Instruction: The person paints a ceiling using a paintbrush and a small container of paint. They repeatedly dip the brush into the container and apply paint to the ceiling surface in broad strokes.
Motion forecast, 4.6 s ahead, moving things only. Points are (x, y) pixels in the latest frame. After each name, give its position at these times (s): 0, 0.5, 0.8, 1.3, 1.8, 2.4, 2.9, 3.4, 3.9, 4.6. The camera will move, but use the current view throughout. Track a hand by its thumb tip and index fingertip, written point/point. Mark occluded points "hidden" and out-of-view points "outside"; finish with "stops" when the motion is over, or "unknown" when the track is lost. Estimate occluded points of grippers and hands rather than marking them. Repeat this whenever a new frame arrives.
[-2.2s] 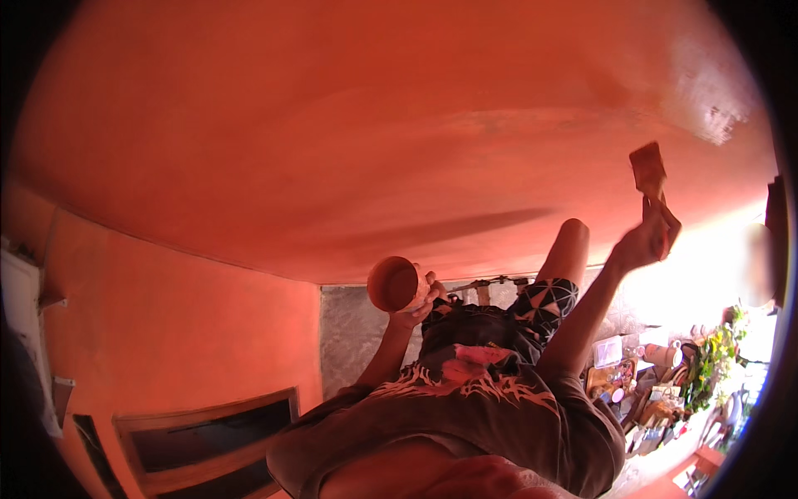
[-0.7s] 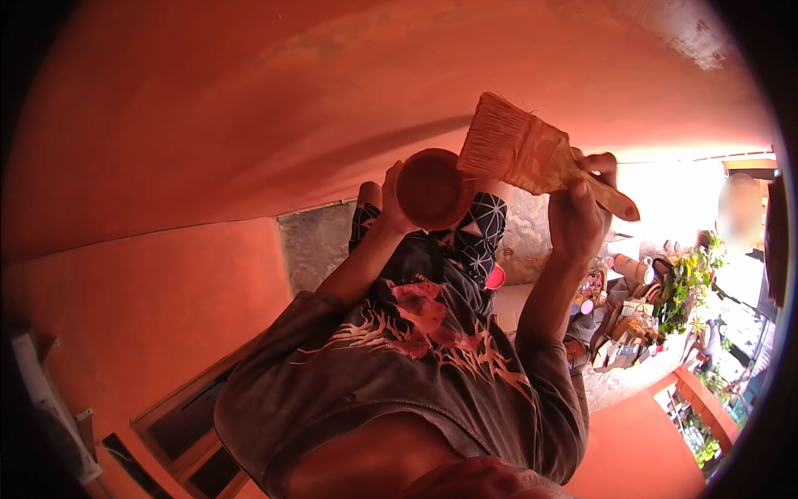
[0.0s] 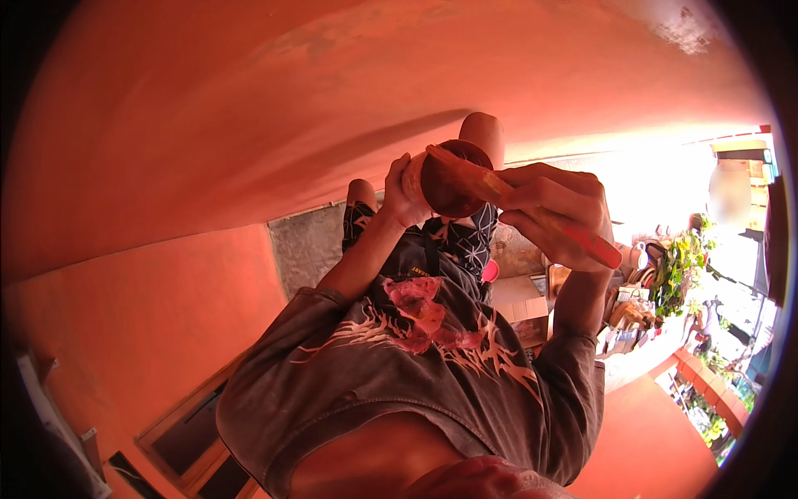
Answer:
wide paintbrush with red-tipped handle: (501, 193) (504, 200) (481, 184) (436, 184) (430, 174) (457, 169) (490, 157) (486, 159) (493, 159) (508, 195)
small round paint container: (449, 178) (449, 188) (432, 185) (411, 194) (414, 187) (421, 175) (446, 178) (455, 184) stops
left hand: (400, 149)/(446, 149) (400, 156)/(444, 154) (385, 154)/(429, 147) (375, 161)/(405, 162) (375, 154)/(420, 147) (373, 151)/(421, 139) (399, 157)/(440, 144) (413, 163)/(449, 156) (410, 158)/(455, 157) (410, 161)/(448, 155)
right hand: (506, 219)/(511, 198) (500, 217)/(499, 198) (473, 191)/(474, 176) (420, 194)/(429, 183) (420, 185)/(426, 171) (439, 173)/(439, 163) (477, 154)/(486, 149) (478, 159)/(475, 136) (480, 166)/(483, 158) (519, 199)/(505, 201)

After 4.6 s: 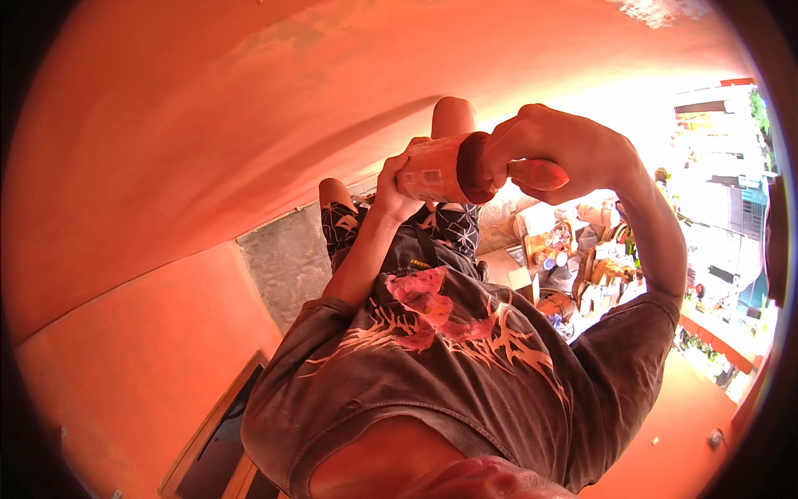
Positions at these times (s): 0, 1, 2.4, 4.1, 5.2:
wide paintbrush with red-tipped handle: (514, 171) (521, 177) (525, 156) (465, 121) (444, 109)
small round paint container: (446, 170) (460, 180) (444, 174) (415, 153) (426, 153)
left hand: (394, 150)/(431, 139) (413, 157)/(445, 150) (391, 150)/(433, 140) (353, 149)/(391, 126) (376, 148)/(407, 125)
right hand: (524, 174)/(512, 177) (549, 181)/(533, 190) (534, 170)/(527, 170) (458, 113)/(461, 106) (437, 122)/(436, 95)

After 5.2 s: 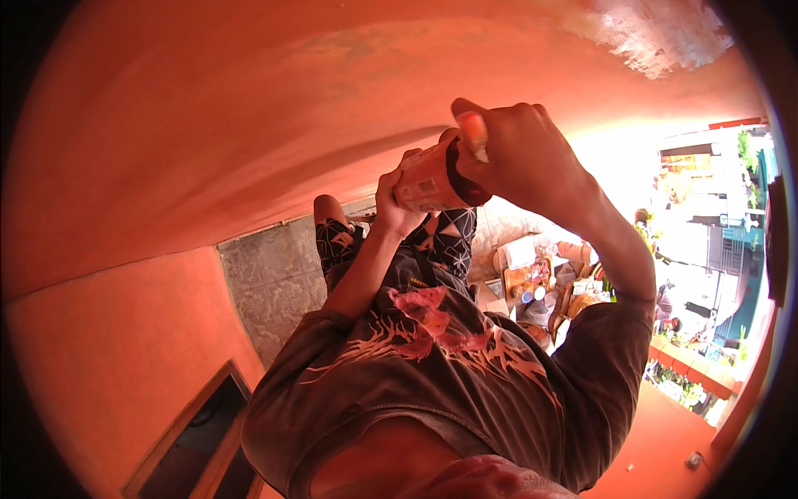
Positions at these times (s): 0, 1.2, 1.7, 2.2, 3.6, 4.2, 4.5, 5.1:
wide paintbrush with red-tipped handle: (474, 140) (447, 154) (429, 128) (470, 120) (403, 88) (259, 125) (215, 162) (511, 66)
small round paint container: (438, 178) (373, 173) (323, 174) (303, 177) (250, 202) (246, 251) (239, 260) (264, 233)
left hand: (392, 168)/(423, 151) (329, 178)/(364, 162) (288, 185)/(320, 162) (270, 165)/(317, 153) (244, 195)/(270, 174) (241, 232)/(264, 212) (234, 246)/(256, 226) (266, 213)/(297, 198)
right hand: (466, 150)/(468, 127) (475, 151)/(462, 146) (463, 123)/(437, 110) (519, 125)/(478, 93) (420, 100)/(424, 84) (269, 157)/(255, 123) (234, 186)/(196, 162) (502, 89)/(507, 69)

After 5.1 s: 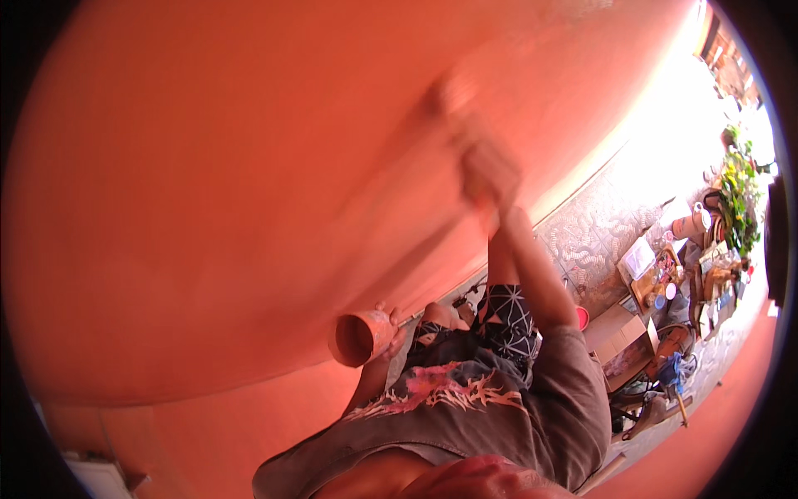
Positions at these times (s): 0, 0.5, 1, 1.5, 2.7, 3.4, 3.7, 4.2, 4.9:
wide paintbrush with red-tipped handle: (466, 135) (576, 82) (368, 241) (590, 59) (533, 84) (551, 71) (631, 7) (620, 8) (377, 219)
small round paint container: (362, 338) (381, 317) (387, 310) (400, 296) (405, 279) (408, 267) (407, 269) (411, 268) (404, 293)
left hand: (360, 324)/(379, 309) (376, 302)/(397, 291) (383, 296)/(408, 286) (397, 283)/(417, 273) (408, 264)/(430, 257) (405, 257)/(430, 250) (404, 252)/(429, 245) (404, 253)/(431, 245) (381, 297)/(405, 282)
right hand: (472, 159)/(465, 140) (569, 89)/(565, 77) (389, 254)/(370, 240) (585, 68)/(579, 61) (540, 99)/(526, 87) (559, 86)/(547, 79) (627, 11)/(619, 4) (617, 6)/(607, 3) (407, 225)/(388, 211)

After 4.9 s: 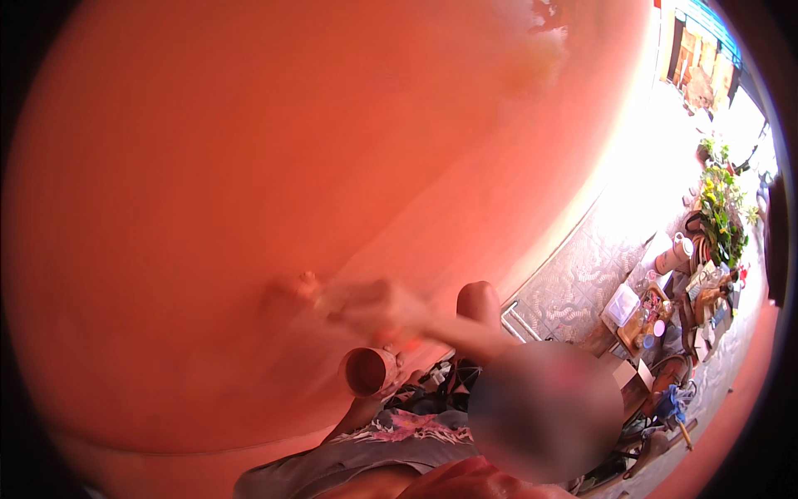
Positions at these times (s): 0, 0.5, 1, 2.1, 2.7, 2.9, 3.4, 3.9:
wide paintbrush with red-tipped handle: (334, 309) (492, 170) (319, 332) (418, 273) (317, 310) (420, 283) (257, 370) (368, 292)
small round paint container: (373, 372) (353, 405) (336, 426) (333, 433) (337, 429) (338, 424) (335, 416) (337, 418)
left hand: (350, 376)/(373, 361) (342, 393)/(360, 373) (322, 420)/(336, 401) (321, 431)/(327, 418) (326, 425)/(336, 411) (329, 420)/(341, 403) (326, 411)/(342, 395) (332, 409)/(349, 397)
right hand: (364, 316)/(345, 302) (488, 181)/(490, 173) (340, 339)/(331, 325) (376, 290)/(376, 271) (315, 340)/(306, 326) (399, 290)/(399, 277) (284, 384)/(268, 376) (374, 318)/(369, 305)

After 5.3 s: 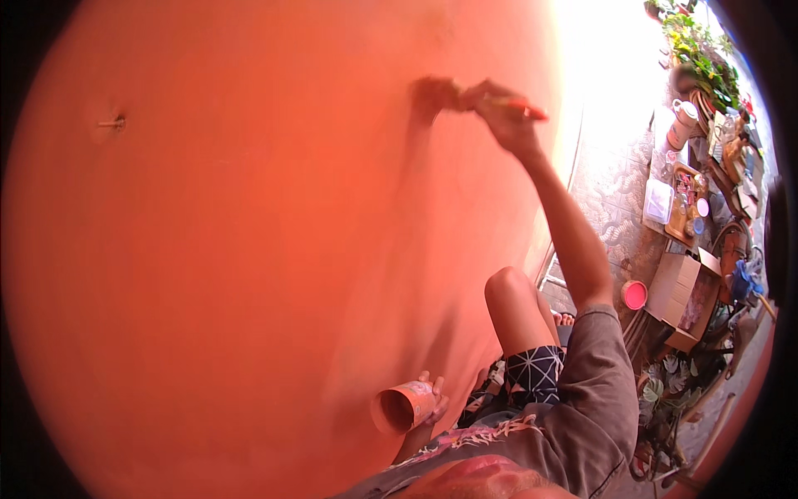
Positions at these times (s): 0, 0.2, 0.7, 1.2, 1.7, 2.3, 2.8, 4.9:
wide paintbrush with red-tipped handle: (474, 99) (483, 50) (443, 223) (483, 19) (426, 300) (483, 298) (478, 321) (526, 320)
right hand: (468, 122)/(456, 118) (485, 51)/(478, 51) (451, 221)/(444, 223) (487, 18)/(475, 18) (430, 306)/(426, 306) (486, 292)/(486, 286) (473, 317)/(474, 309) (517, 318)/(525, 309)

